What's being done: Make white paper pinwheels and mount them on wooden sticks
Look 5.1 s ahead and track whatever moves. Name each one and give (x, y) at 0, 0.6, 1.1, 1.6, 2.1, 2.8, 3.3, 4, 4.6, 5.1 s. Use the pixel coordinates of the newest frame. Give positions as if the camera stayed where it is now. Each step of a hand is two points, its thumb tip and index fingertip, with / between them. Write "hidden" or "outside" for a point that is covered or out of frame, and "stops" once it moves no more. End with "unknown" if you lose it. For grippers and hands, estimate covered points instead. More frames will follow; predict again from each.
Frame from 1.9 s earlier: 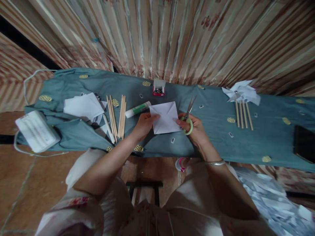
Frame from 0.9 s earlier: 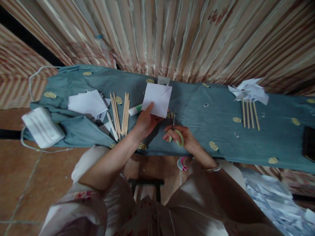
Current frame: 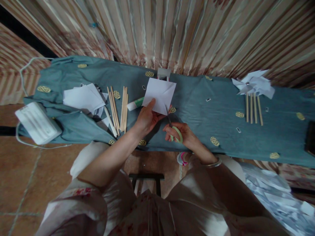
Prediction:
white paper square with diagonal slits: (159, 96) (159, 96) (161, 99) (162, 99) (163, 101) (164, 102) (163, 102) (163, 102) (162, 101) (158, 97)
left hand: (156, 99)/(161, 97) (155, 98)/(161, 96) (157, 102)/(162, 99) (157, 102)/(162, 99) (159, 103)/(164, 101) (160, 104)/(165, 101) (159, 105)/(165, 102) (159, 104)/(165, 101) (159, 104)/(165, 101) (153, 101)/(159, 97)
right hand: (163, 127)/(166, 133) (162, 130)/(166, 133) (162, 129)/(166, 133) (162, 130)/(166, 133) (163, 128)/(167, 133) (163, 127)/(167, 133) (163, 128)/(167, 133) (164, 128)/(166, 132) (163, 129)/(166, 133) (160, 134)/(165, 135)

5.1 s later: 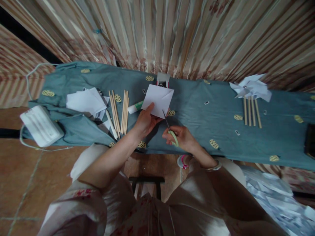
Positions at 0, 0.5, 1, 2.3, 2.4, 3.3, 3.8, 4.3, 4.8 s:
white paper square with diagonal slits: (158, 101) (160, 109) (168, 117) (169, 117) (168, 117) stops
green-handled scissors: (169, 128) (192, 120) (197, 119) stops
green and white glue stick: (138, 106) (138, 106) (138, 106) (138, 106) (138, 106) (143, 104) (154, 104) (170, 113) (184, 110)
white glue stick cap: (132, 109) (132, 109) (132, 109) (132, 109) (132, 109) (133, 109) (145, 112) (158, 123) (149, 117)
left hand: (154, 104)/(159, 100) (156, 109)/(160, 106) (174, 136)/(176, 145) (169, 136)/(171, 124) (169, 135)/(171, 125) (138, 111)/(136, 102) (153, 111)/(152, 110) (164, 117)/(164, 121) (156, 120)/(157, 113)
right hand: (160, 136)/(165, 138) (190, 124)/(196, 115) (197, 124)/(204, 115) (171, 113)/(179, 102) (172, 111)/(179, 101) (182, 106)/(183, 100) (165, 113)/(165, 109) (162, 119)/(159, 116) (183, 108)/(177, 114)

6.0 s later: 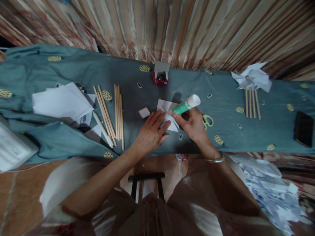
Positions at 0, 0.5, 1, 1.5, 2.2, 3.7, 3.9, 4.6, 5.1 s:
green and white glue stick: (186, 106) (182, 103) (181, 104) (178, 106) (181, 108) (184, 105) (185, 105) (185, 109) (181, 109)

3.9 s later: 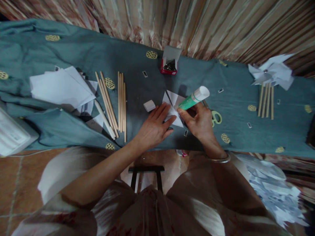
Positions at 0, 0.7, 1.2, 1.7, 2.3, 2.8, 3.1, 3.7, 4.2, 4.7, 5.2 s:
green and white glue stick: (193, 99) (193, 103) (189, 103) (186, 99) (192, 97) (192, 101) (208, 97) (209, 97) (185, 102) (184, 103) (178, 105)
white glue stick cap: (149, 106) (149, 106) (149, 106) (149, 106) (149, 106) (149, 106) (149, 106) (151, 107) (159, 109) stops
left hand: (173, 131)/(174, 118) (172, 132)/(174, 118) (172, 132)/(175, 117) (172, 132)/(175, 117) (172, 132)/(174, 118) (173, 131)/(174, 118) (171, 131)/(173, 118) (155, 111)/(152, 101) (163, 114)/(161, 104) (165, 115)/(163, 105) (167, 115)/(164, 106)
right hand: (178, 109)/(182, 108) (178, 112)/(182, 112) (176, 111)/(181, 112) (173, 109)/(178, 109) (177, 108)/(182, 107) (178, 111)/(183, 111) (190, 103)/(191, 105) (203, 94)/(198, 100) (185, 102)/(181, 104) (183, 104)/(179, 105) (173, 105)/(170, 110)

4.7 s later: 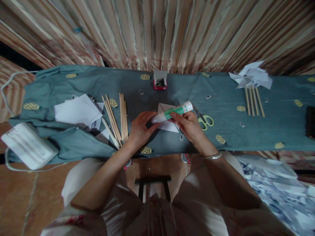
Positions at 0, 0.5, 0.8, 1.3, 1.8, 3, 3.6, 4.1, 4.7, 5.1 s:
white paper square with diagonal slits: (168, 119) (168, 119) (168, 119) (168, 119) (169, 118) (175, 121) stops
green and white glue stick: (175, 112) (170, 114) (162, 112) (148, 107) stops
white glue stick cap: (156, 119) (156, 120) (152, 119) (144, 116) (138, 113) stops
left hand: (160, 123)/(158, 115) (162, 123)/(159, 116) (159, 120)/(157, 114) (150, 114)/(146, 104) (170, 131)/(172, 130) (172, 136)/(172, 135) (171, 136)/(173, 134) (170, 135)/(172, 133) stops
right hand: (171, 113)/(171, 114) (164, 115)/(164, 119) (170, 113)/(167, 115) (184, 122)/(173, 117) (183, 123)/(173, 117) (178, 137)/(176, 134) (175, 130)/(174, 131) (177, 130)/(176, 132) (178, 130)/(174, 129) (179, 129)/(170, 128)

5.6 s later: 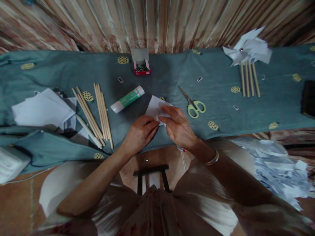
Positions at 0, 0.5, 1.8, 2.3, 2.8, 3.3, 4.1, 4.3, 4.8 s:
left hand: (157, 127)/(159, 125) (157, 127)/(159, 125) (162, 131)/(161, 127) (158, 128)/(157, 128) stops
right hand: (166, 124)/(155, 121) (173, 116)/(161, 114) (173, 115)/(174, 112) (175, 121)/(167, 120) (166, 125)/(164, 126) (164, 122)/(162, 125) (164, 121)/(162, 123) (164, 121)/(160, 123) (165, 123)/(158, 122)

